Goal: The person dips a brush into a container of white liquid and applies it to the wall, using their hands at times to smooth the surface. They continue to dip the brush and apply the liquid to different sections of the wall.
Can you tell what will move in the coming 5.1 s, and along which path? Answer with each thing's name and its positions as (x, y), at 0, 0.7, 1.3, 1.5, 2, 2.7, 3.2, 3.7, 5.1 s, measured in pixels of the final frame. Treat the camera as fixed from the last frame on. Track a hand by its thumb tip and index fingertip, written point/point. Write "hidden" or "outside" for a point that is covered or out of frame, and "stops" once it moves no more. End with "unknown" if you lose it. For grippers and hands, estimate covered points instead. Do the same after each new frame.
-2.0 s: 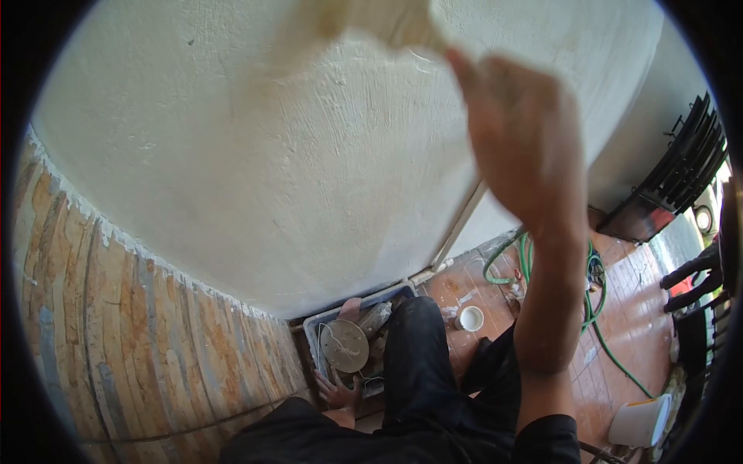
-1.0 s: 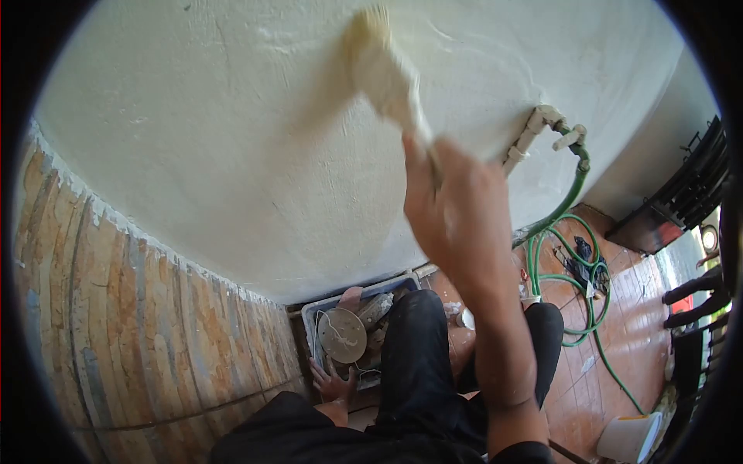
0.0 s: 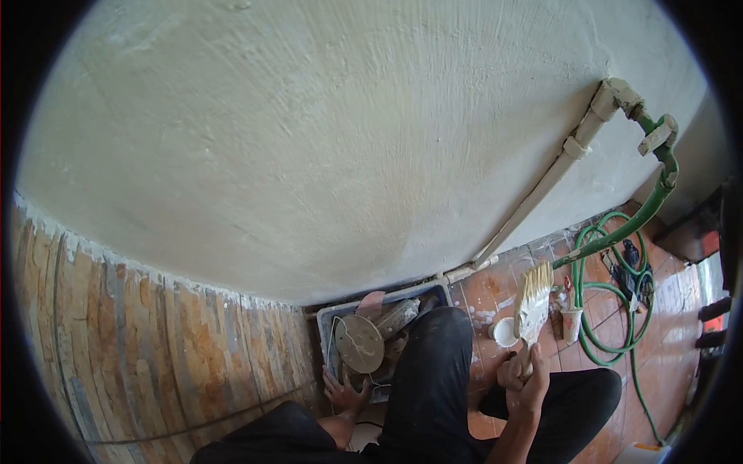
wide paintbrush coated in white paint: (533, 311) (534, 335) (512, 335) (510, 335) (514, 341) (509, 339) (507, 338) (511, 335) (513, 339)
right hand: (540, 344)/(523, 370) (537, 350)/(535, 363) (525, 344)/(531, 352) (524, 342)/(531, 348) (527, 346)/(535, 355) (517, 350)/(521, 363) stops

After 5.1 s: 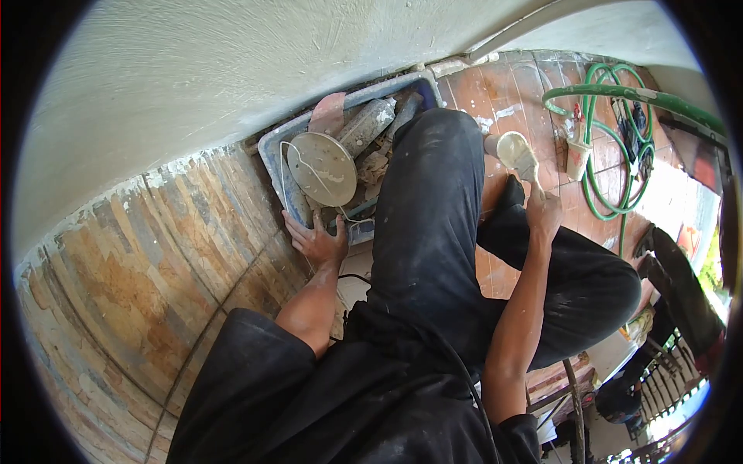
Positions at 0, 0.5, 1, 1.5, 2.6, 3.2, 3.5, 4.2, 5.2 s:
wide paintbrush coated in white paint: (526, 165) (531, 162) (534, 163) (543, 145) hidden hidden outside hidden hidden
right hand: (536, 181)/(535, 197) (538, 180)/(537, 195) (542, 186)/(530, 200) (530, 176)/(519, 176) unknown

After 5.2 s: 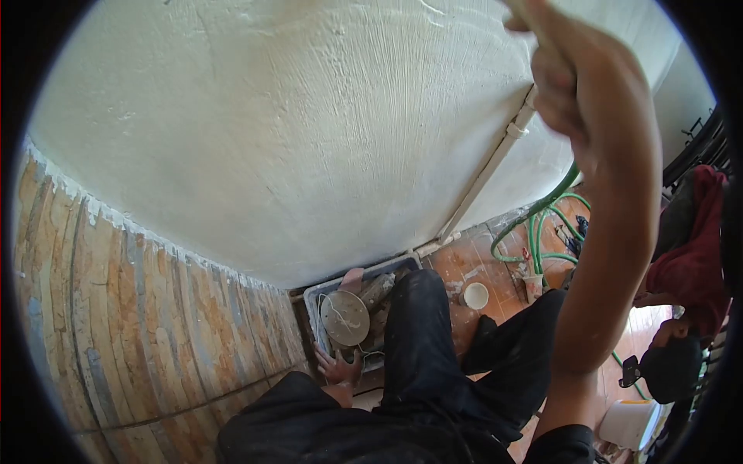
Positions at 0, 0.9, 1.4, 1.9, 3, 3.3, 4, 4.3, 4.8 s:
wide paintbrush coated in white paint: hidden outside (407, 191) (429, 185) (427, 211) (460, 30) (409, 145) hidden (403, 194)
left hand: (357, 352)/(336, 349) (358, 351)/(336, 347) (357, 352)/(336, 344) (357, 351)/(338, 345) (376, 347)/(349, 335) (410, 361)/(385, 348) unknown
right hand: (533, 7)/(516, 38) (472, 16)/(445, 60) (421, 222)/(414, 238) (442, 212)/(433, 230) (444, 230)/(437, 245) (498, 47)/(489, 97) (420, 167)/(417, 214) unknown

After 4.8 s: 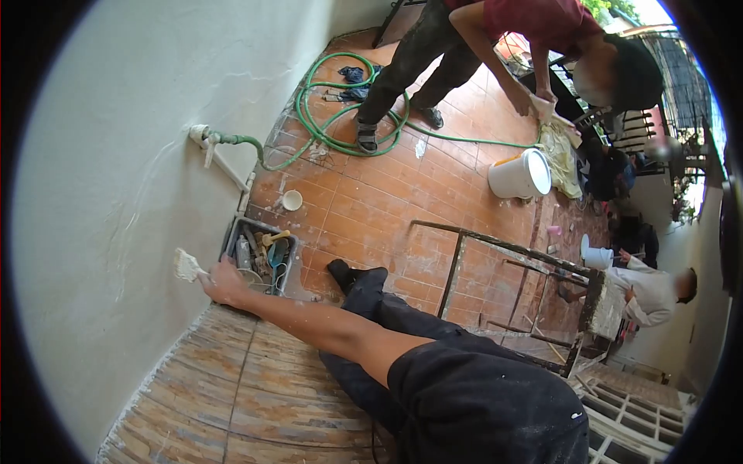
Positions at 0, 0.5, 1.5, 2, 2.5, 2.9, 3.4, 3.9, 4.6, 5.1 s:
wide paintbrush coated in white paint: (189, 267) (126, 251) (170, 272) (144, 277) hidden (168, 275) (71, 273) hidden (109, 292) hidden
left hand: (260, 427)/(239, 409) (249, 439)/(224, 419) outside/(231, 456) (208, 424)/(195, 399) (167, 420)/(165, 390) unknown
right hand: (191, 272)/(207, 279) (152, 262)/(168, 266) (166, 282)/(186, 292) (163, 285)/(181, 293) (57, 321)/(75, 329) (174, 281)/(195, 287) (100, 294)/(120, 300) (47, 325)/(82, 328) (132, 306)/(160, 319) unknown

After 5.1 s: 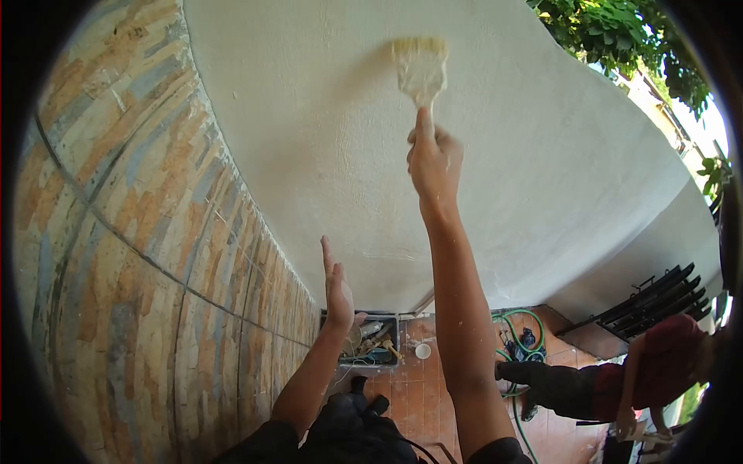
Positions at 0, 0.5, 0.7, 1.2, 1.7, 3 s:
wide paintbrush coated in white paint: (420, 73) (375, 211) (386, 60) (377, 273) (390, 154) (378, 176)
left hand: (333, 263)/(326, 237) (308, 245)/(308, 231) (313, 209)/(317, 196) unknown
right hand: (420, 120)/(409, 160) (373, 228)/(369, 255) (391, 114)/(376, 158) (380, 273)/(380, 291) (398, 191)/(390, 214) (386, 196)/(376, 222)

